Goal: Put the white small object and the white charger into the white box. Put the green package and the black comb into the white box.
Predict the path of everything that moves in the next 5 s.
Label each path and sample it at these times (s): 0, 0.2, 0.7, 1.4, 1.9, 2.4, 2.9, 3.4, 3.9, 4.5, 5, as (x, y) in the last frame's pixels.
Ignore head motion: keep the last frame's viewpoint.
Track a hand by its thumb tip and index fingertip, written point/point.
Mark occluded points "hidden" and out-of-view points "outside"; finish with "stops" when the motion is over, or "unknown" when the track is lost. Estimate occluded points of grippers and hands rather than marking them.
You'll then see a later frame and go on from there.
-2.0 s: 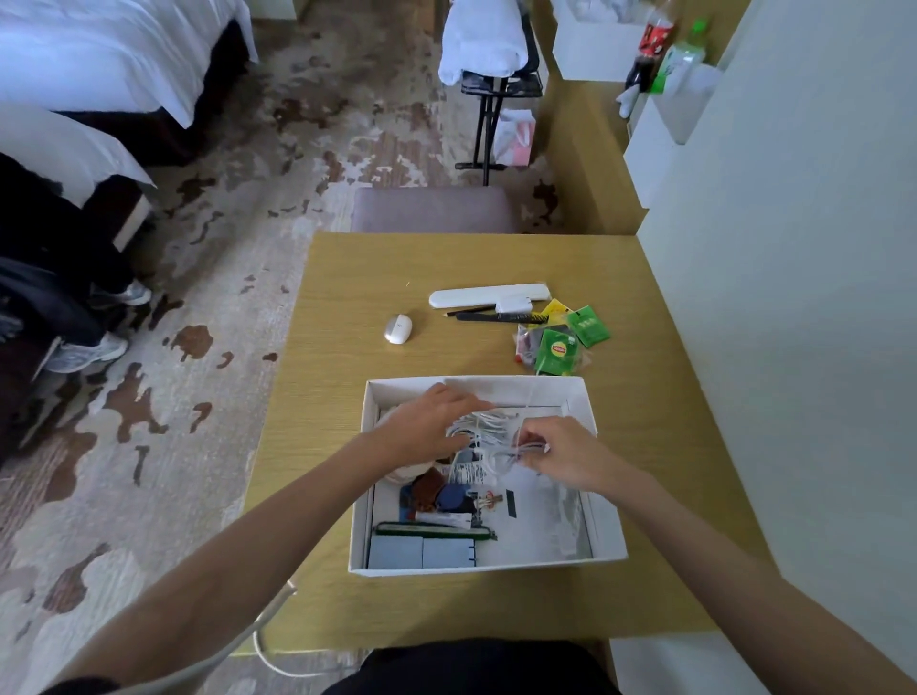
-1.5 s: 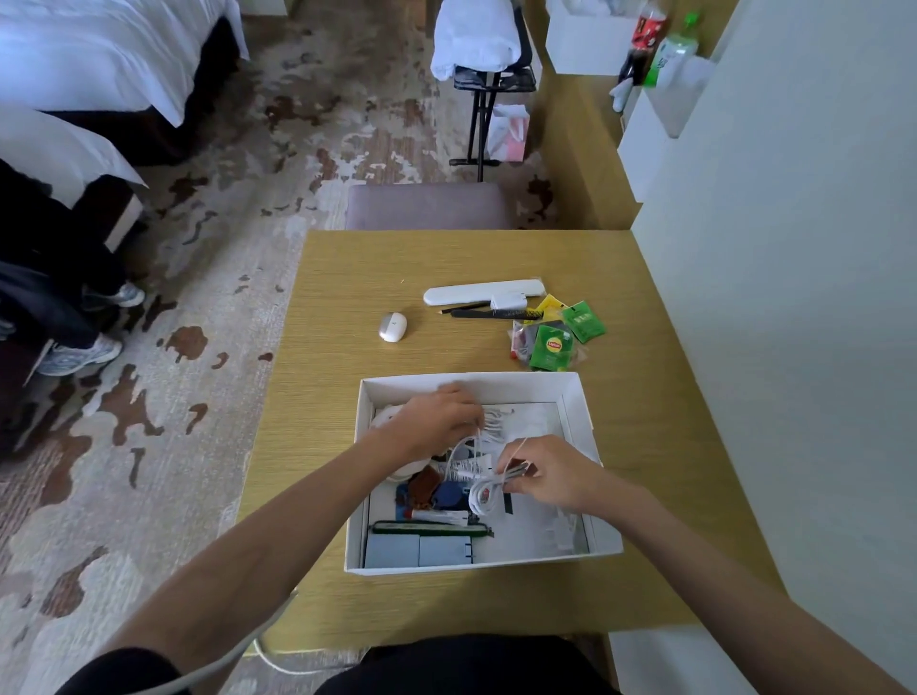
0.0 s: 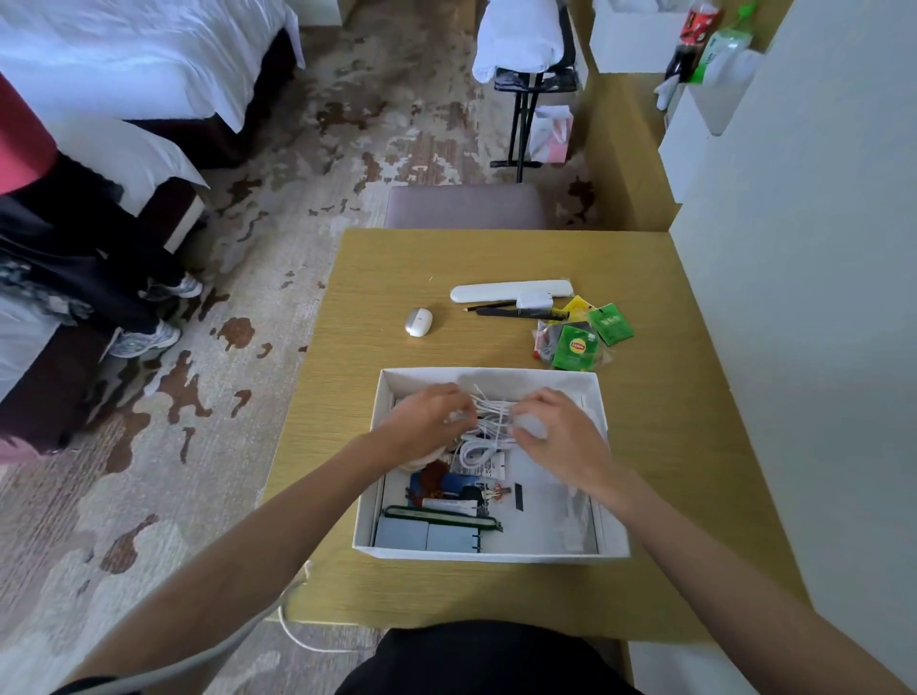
small white oval case: (418, 322) (418, 322) (423, 318) (440, 295) (450, 427) (443, 460) (457, 500) (445, 486) stops
white charger: (534, 299) (534, 299) (521, 291) (518, 287) (523, 487) (497, 536) (506, 541) stops
green tea packet: (576, 348) (576, 348) (576, 348) (576, 348) (576, 348) (576, 348) (576, 348) (576, 348) (577, 352) (652, 354) (709, 354)
green tea packet: (610, 324) (610, 324) (610, 324) (610, 324) (610, 324) (610, 324) (610, 324) (610, 324) (610, 324) (618, 327) (683, 315)
left hand: (474, 418)/(471, 415) (457, 356)/(460, 356) (428, 326)/(425, 306) (447, 307)/(436, 279) (448, 417)/(473, 416) (441, 452)/(451, 449) (442, 500)/(482, 477) (487, 338)/(498, 344) (527, 331)/(527, 322) (619, 330)/(595, 306) (678, 315)/(673, 320)
right hand: (512, 425)/(509, 412) (537, 365)/(531, 360) (524, 307)/(516, 296) (513, 293)/(524, 278) (516, 511)/(519, 485) (501, 542)/(496, 524) (504, 485)/(502, 481) (574, 351)/(569, 343) (577, 359)/(587, 326) (657, 351)/(655, 357) (722, 348)/(723, 361)

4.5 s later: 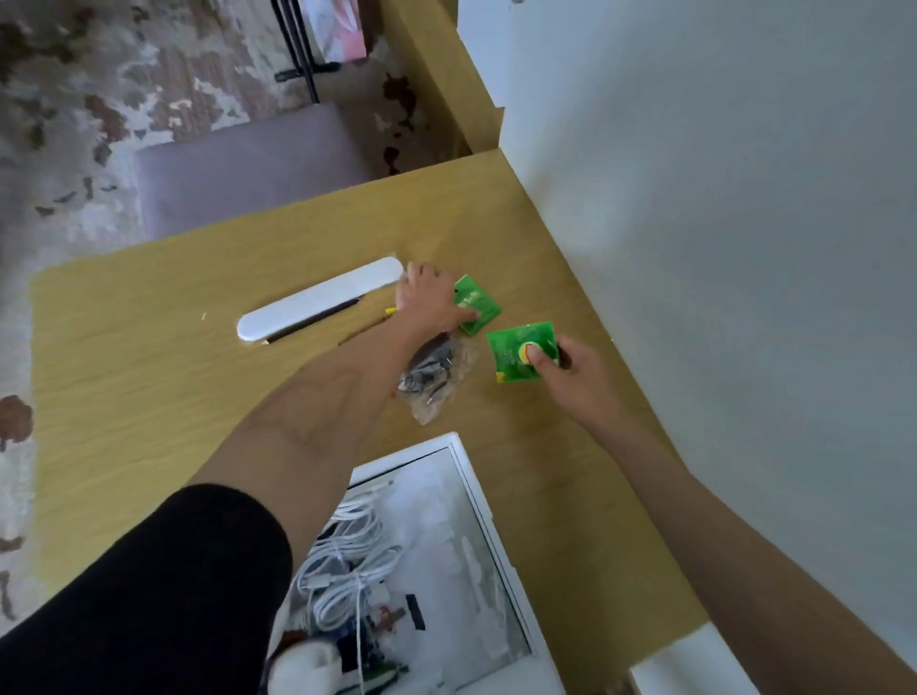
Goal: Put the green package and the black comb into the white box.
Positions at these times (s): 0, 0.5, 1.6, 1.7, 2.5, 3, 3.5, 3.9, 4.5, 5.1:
green tea packet: (523, 353) (590, 369) (478, 634) (478, 631) (470, 631) (481, 633) stops
green tea packet: (477, 304) (546, 306) (454, 641) stops
black comb: (355, 341) (355, 341) (355, 341) (355, 341) (355, 341) (355, 341) (355, 341) (373, 333) (359, 339) (270, 410)
black adapter in clear bag: (433, 370) (433, 370) (433, 370) (433, 370) (433, 370) (433, 370) (433, 370) (423, 356) (438, 338) (403, 564)
left hand: (478, 311)/(442, 283) (540, 308)/(535, 312) (365, 634)/(383, 588) (366, 626)/(384, 583) (417, 624)/(434, 597) (424, 613)/(443, 597) (414, 445)/(429, 444) (367, 356)/(368, 338) (343, 363)/(343, 355) (226, 509)/(232, 504)
right hand: (528, 347)/(527, 356) (605, 359)/(610, 368) (479, 606)/(474, 589) (479, 601)/(467, 582) (486, 589)/(471, 566) (504, 602)/(493, 583) (499, 428)/(497, 421) (421, 361)/(443, 312) (416, 369)/(446, 303) (429, 639)/(357, 507)

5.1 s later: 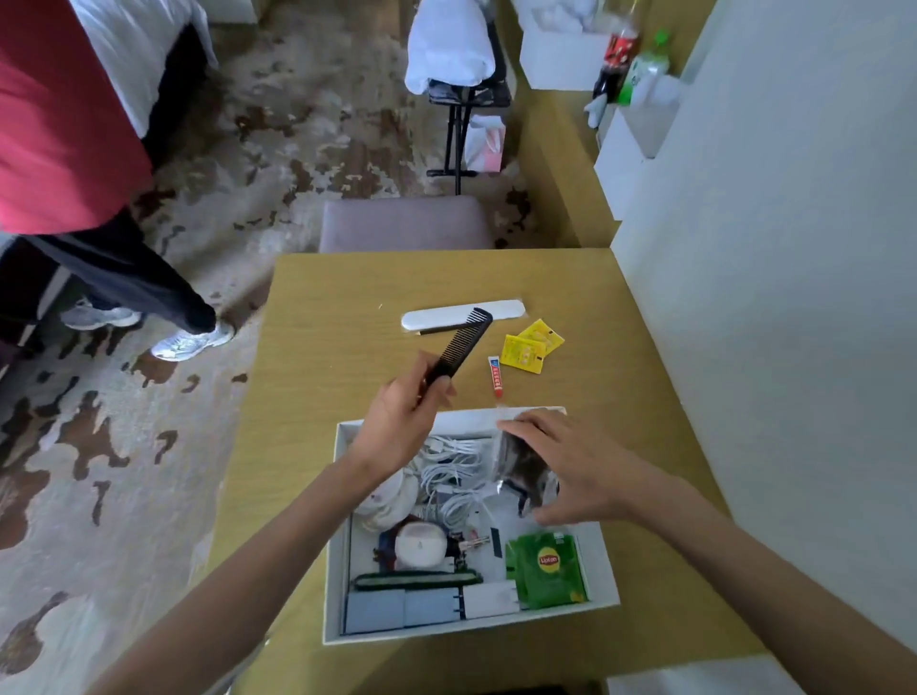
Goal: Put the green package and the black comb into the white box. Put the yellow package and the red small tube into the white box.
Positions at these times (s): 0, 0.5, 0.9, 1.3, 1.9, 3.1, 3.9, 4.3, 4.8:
black comb: (457, 348) (467, 415) (483, 442) (474, 473) (452, 564) stops
yellow packets: (530, 347) (530, 347) (530, 347) (530, 347) (530, 347) (537, 339) (511, 354) (501, 330) (492, 374)
small red toothpaste tube: (496, 375) (496, 375) (496, 375) (496, 375) (496, 375) (490, 363) (432, 340) (422, 338) (420, 355)
left hand: (443, 380)/(449, 376) (439, 440)/(449, 433) (467, 476)/(463, 458) (443, 495)/(447, 488) (400, 503)/(408, 499) (492, 369)/(477, 366) (442, 359)/(447, 363) (442, 345)/(440, 361) (448, 361)/(443, 372)
right hand: (529, 519)/(500, 419) (531, 483)/(495, 435) (533, 493)/(489, 439) (491, 495)/(476, 435) (483, 526)/(478, 523) (538, 345)/(548, 340) (510, 366)/(520, 354) (506, 342)/(511, 325) (500, 373)/(511, 354)

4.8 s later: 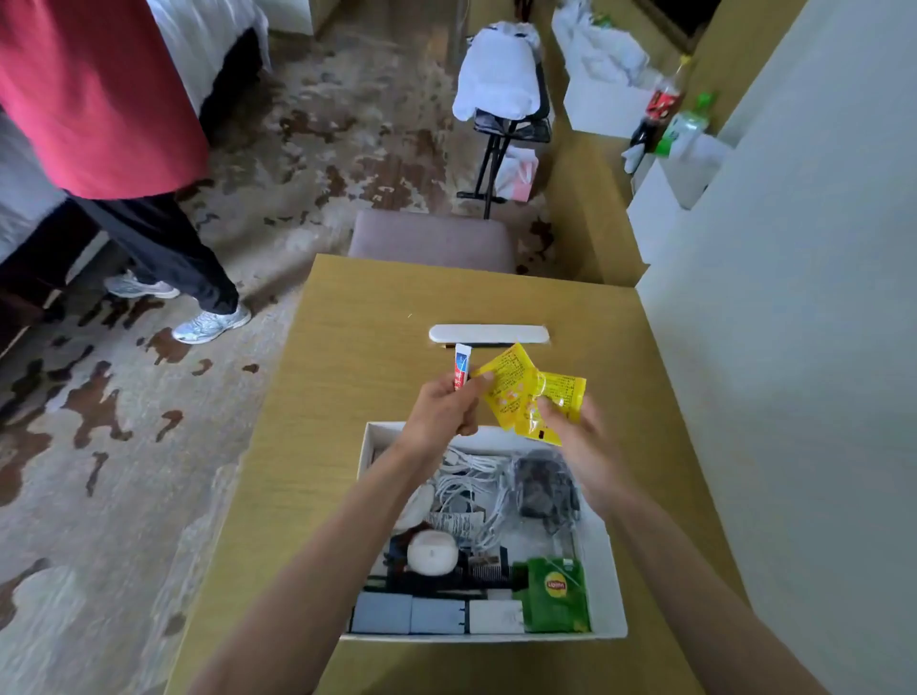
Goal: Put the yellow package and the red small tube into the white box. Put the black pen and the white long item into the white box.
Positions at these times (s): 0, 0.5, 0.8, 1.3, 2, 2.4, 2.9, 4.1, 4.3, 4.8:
white cardboard box: (484, 533) (484, 533) (484, 533) (484, 533) (484, 533) (484, 533) (484, 533) (484, 533) (473, 471) (473, 461)
yellow packets: (532, 394) (524, 433) (525, 450) (537, 517) (537, 558) stops
small red toothpaste tube: (461, 367) (483, 408) (496, 416) (515, 477) (504, 509) (485, 549) (483, 526) stops
black pencil: (484, 345) (484, 345) (484, 345) (484, 345) (484, 345) (484, 345) (484, 345) (472, 354) (481, 361) (489, 402)
left hand: (488, 377)/(481, 386) (507, 424)/(478, 441) (522, 440)/(496, 457) (537, 504)/(516, 521) (511, 530)/(500, 526) (478, 521)/(474, 516) (496, 473)/(491, 475) (459, 383)/(455, 378) (461, 382)/(454, 379) (423, 358)/(417, 375)
right hand: (536, 395)/(548, 378) (520, 434)/(525, 413) (537, 454)/(551, 402) (561, 519)/(554, 514) (524, 541)/(518, 508) (498, 558)/(502, 554) (521, 577)/(514, 532) (491, 350)/(492, 345) (495, 353)/(497, 349) (505, 401)/(504, 403)

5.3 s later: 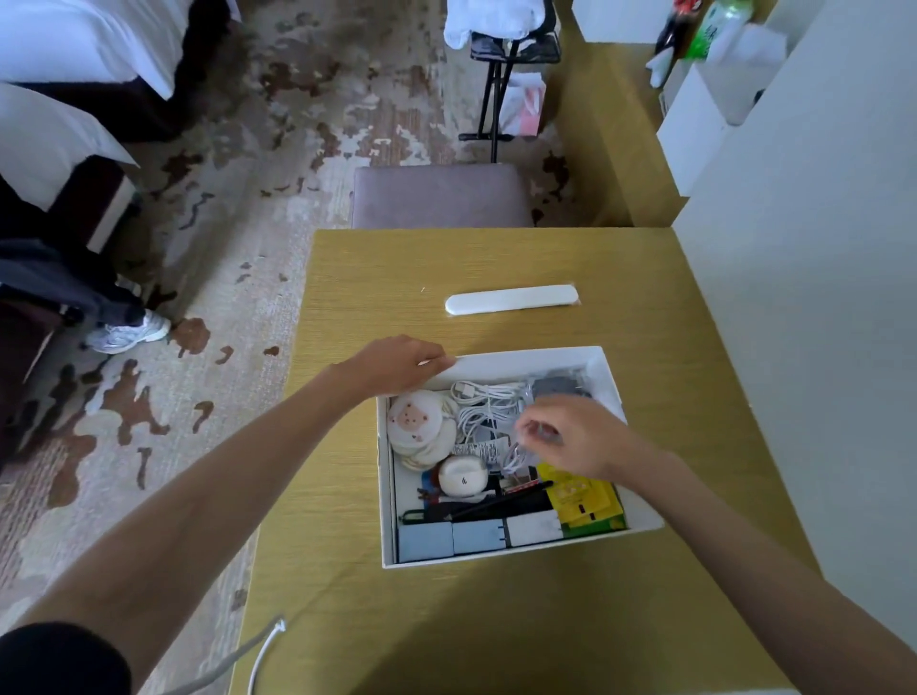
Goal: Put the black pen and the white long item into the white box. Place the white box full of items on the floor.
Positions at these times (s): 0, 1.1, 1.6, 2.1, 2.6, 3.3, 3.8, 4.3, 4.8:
white cardboard box: (510, 456) (510, 459) (507, 463) (512, 463) (505, 466) (377, 578) outside outside outside
long flat white case: (512, 298) (539, 312) (505, 488) (481, 508) outside stops
left hand: (449, 358)/(437, 372) (487, 336)/(488, 300) (388, 437)/(376, 387) (384, 455)/(377, 438) (382, 460)/(369, 448) (209, 644)/(186, 619) outside outside outside
right hand: (522, 437)/(520, 442) (532, 325)/(533, 278) (536, 500)/(524, 480) (495, 516)/(483, 510) (612, 459)/(610, 452) (505, 509)/(516, 515) (213, 559)/(214, 582) outside outside

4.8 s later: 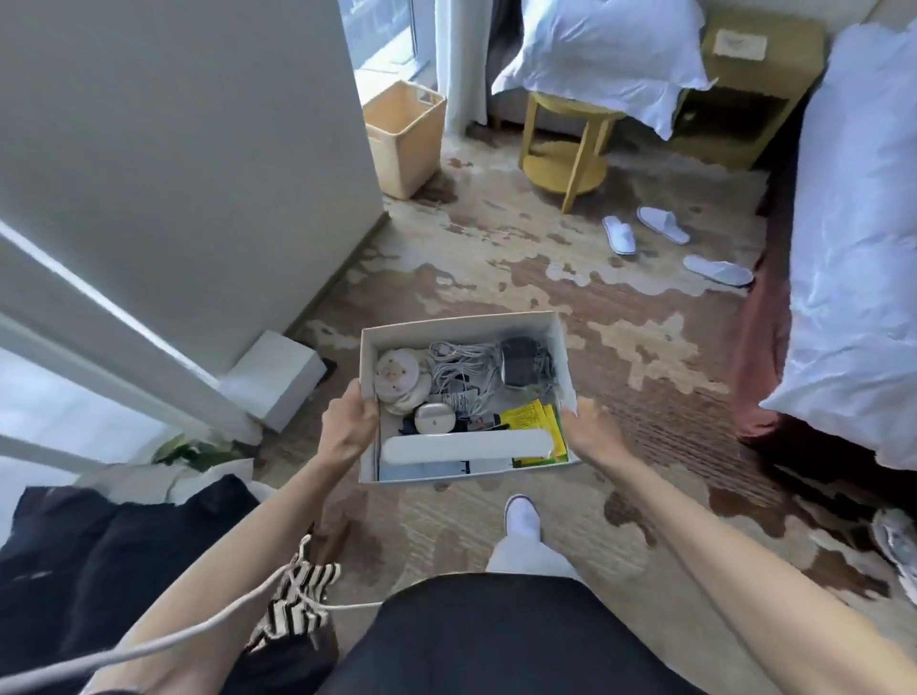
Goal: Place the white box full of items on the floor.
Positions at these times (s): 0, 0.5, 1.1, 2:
white cardboard box: (466, 397) (369, 329) (247, 317) (260, 358)
left hand: (368, 390)/(367, 403) (281, 357)/(276, 357) (166, 344)/(163, 349) (210, 387)/(213, 390)
right hand: (569, 410)/(569, 423) (449, 284)/(451, 292) (294, 269)/(298, 276) (284, 319)/(289, 317)

